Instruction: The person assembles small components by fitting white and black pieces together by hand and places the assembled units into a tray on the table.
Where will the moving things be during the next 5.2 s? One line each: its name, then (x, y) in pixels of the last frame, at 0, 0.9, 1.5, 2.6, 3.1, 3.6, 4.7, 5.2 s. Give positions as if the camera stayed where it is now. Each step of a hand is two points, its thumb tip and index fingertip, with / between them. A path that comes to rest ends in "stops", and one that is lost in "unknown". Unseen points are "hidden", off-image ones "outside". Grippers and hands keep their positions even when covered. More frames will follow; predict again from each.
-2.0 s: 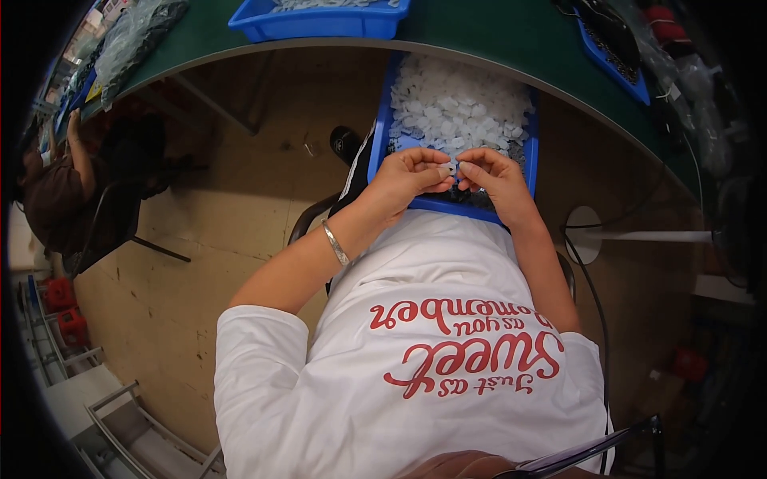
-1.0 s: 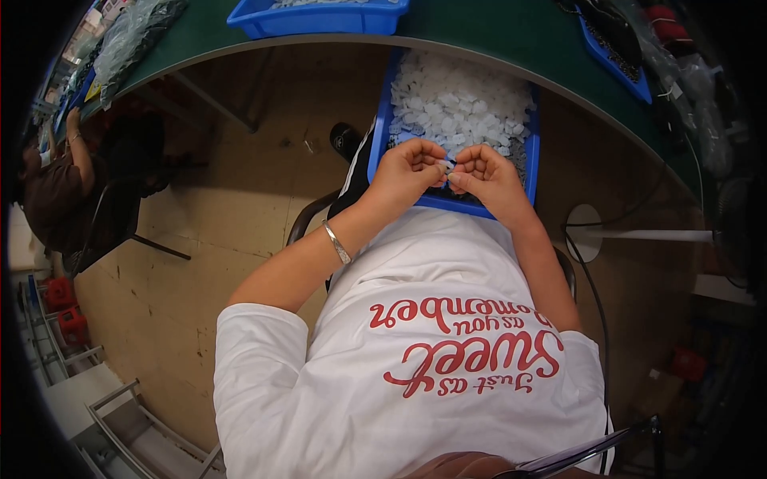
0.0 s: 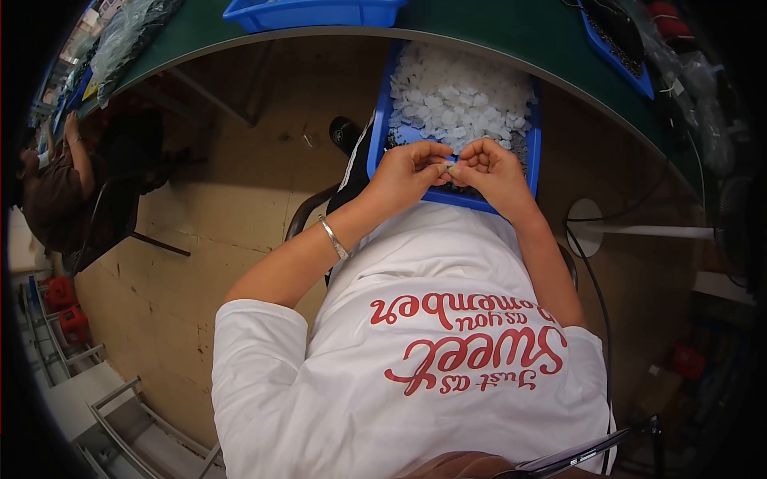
small white plastic piece: hidden hidden hidden hidden (422, 114) (428, 148) (437, 154) (434, 157)
left hand: (444, 165)/(449, 155) (440, 158)/(445, 150) (439, 158)/(443, 150) (425, 136)/(434, 127) (426, 118)/(424, 111) (420, 141)/(422, 139) (431, 159)/(431, 147) (429, 156)/(432, 146)
right hand: (457, 169)/(462, 159) (459, 165)/(456, 159) (457, 163)/(455, 159) (421, 179)/(419, 170) (423, 175)/(421, 169) (446, 158)/(439, 158) (451, 159)/(447, 155) (449, 158)/(447, 156)

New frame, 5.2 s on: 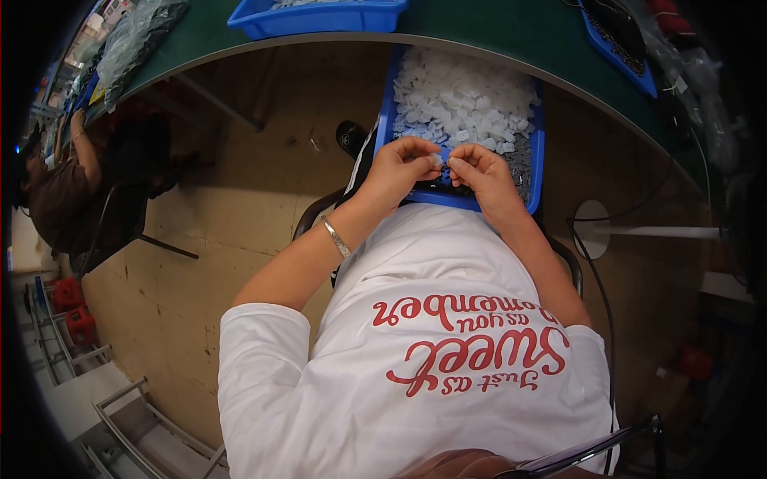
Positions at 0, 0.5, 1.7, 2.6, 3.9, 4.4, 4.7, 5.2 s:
small white plastic piece: (437, 160) (441, 160) (446, 174) (440, 170) (440, 166) (442, 163) (444, 164) (448, 165)
left hand: (433, 160)/(436, 149) (439, 164)/(440, 146) (446, 180)/(451, 162) (438, 170)/(441, 163) (440, 164)/(439, 162) (438, 164)/(438, 160) (441, 163)/(440, 157) (447, 164)/(444, 156)
right hand: (453, 161)/(450, 159) (452, 165)/(449, 161) (454, 176)/(452, 173) (473, 154)/(469, 155) (487, 191)/(490, 183) (485, 183)/(489, 183) (471, 167)/(474, 167) (459, 170)/(460, 162)

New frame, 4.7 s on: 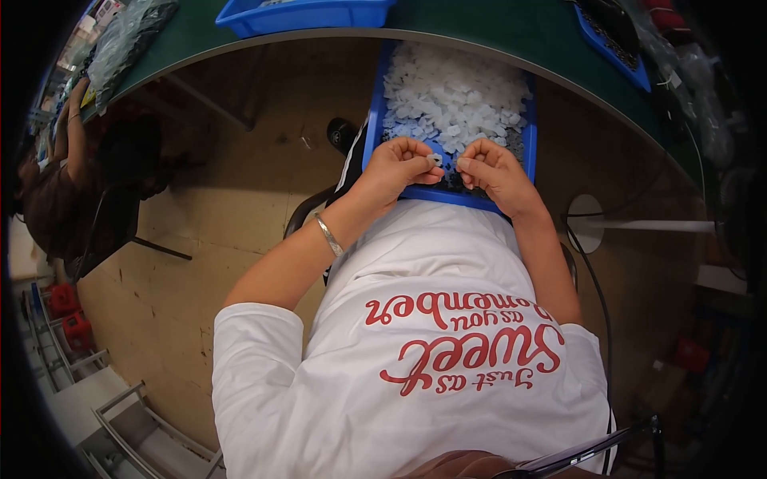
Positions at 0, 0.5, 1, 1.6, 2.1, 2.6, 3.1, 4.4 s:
right hand: (462, 163)/(465, 162) (450, 166)/(451, 157) (452, 168)/(453, 158) (447, 168)/(447, 160) (453, 168)/(448, 160) (450, 166)/(450, 160) (457, 152)/(452, 155) (453, 160)/(446, 151)

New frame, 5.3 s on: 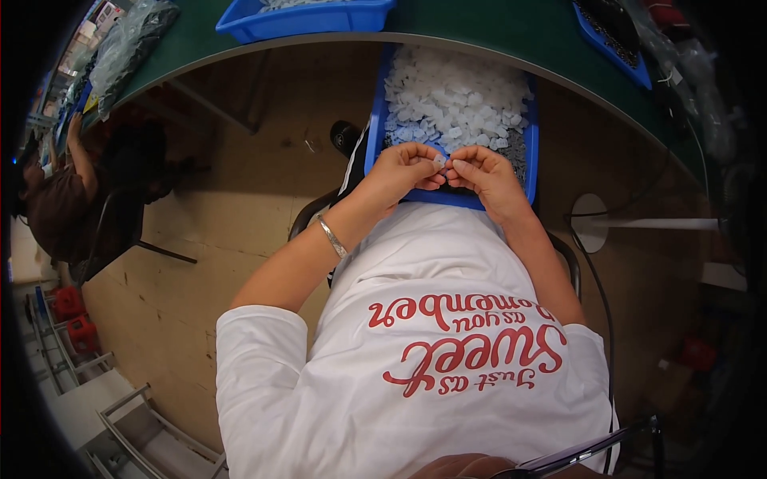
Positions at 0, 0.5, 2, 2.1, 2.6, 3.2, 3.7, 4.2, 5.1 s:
small white plastic piece: (440, 162) (441, 165) (446, 171) (445, 171) (446, 167) (447, 167) (445, 173) (444, 179) (447, 174)
left hand: (439, 163)/(441, 159) (435, 162)/(441, 160) (444, 167)/(448, 163) (441, 168)/(446, 164) (443, 163)/(448, 157) (444, 163)/(447, 154) (442, 169)/(446, 162) (444, 178)/(443, 179) (447, 172)/(450, 166)
right hand: (458, 162)/(452, 156) (451, 169)/(448, 162) (453, 173)/(450, 167) (451, 173)/(451, 169) (452, 167)/(454, 163) (455, 168)/(455, 158) (453, 172)/(450, 160) (451, 177)/(451, 166) (454, 169)/(454, 164)

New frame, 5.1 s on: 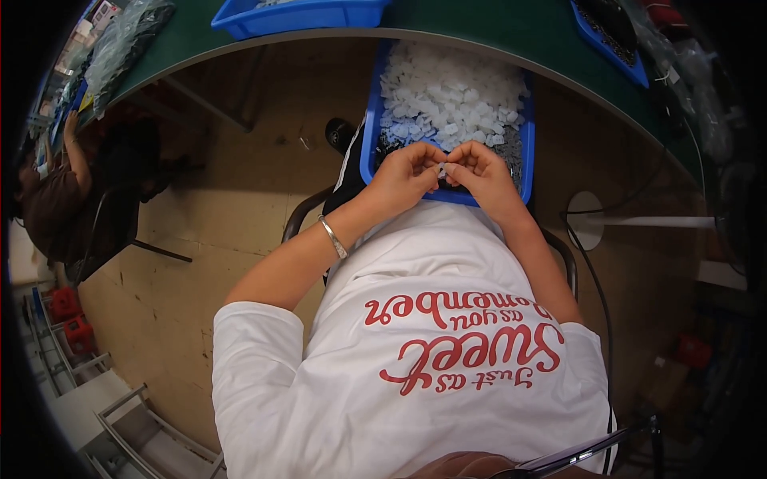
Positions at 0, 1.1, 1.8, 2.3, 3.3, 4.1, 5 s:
small white plastic piece: (442, 170) (435, 164) (437, 158) (437, 158) (442, 159) (442, 160) outside
left hand: (442, 169)/(446, 162) (429, 162)/(429, 156) (433, 158)/(432, 149) (434, 159)/(432, 151) (439, 160)/(439, 146) (433, 161)/(433, 146) outside
right hand: (449, 166)/(450, 161) (485, 163)/(486, 159) (463, 156)/(455, 152) (454, 158)/(451, 153) (449, 159)/(450, 159) (452, 161)/(449, 161) (437, 175)/(437, 178)

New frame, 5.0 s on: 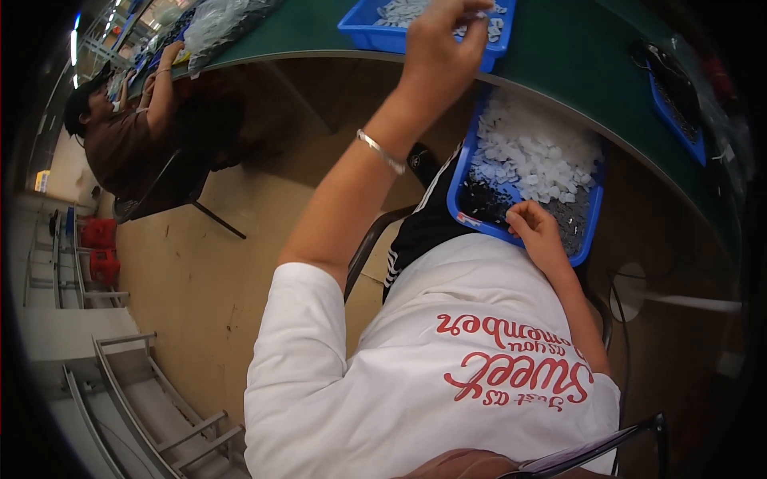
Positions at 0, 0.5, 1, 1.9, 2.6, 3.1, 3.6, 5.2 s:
left hand: (484, 21)/(487, 9) (488, 171)/(495, 162) (486, 176)/(489, 171) (522, 184)/(523, 183) stops
right hand: (511, 215)/(510, 217) (495, 212)/(494, 200) (495, 213)/(495, 207) (529, 184)/(526, 188) (527, 186)/(526, 188) (534, 188)/(532, 190) (529, 190)/(530, 192) (525, 192)/(526, 194)

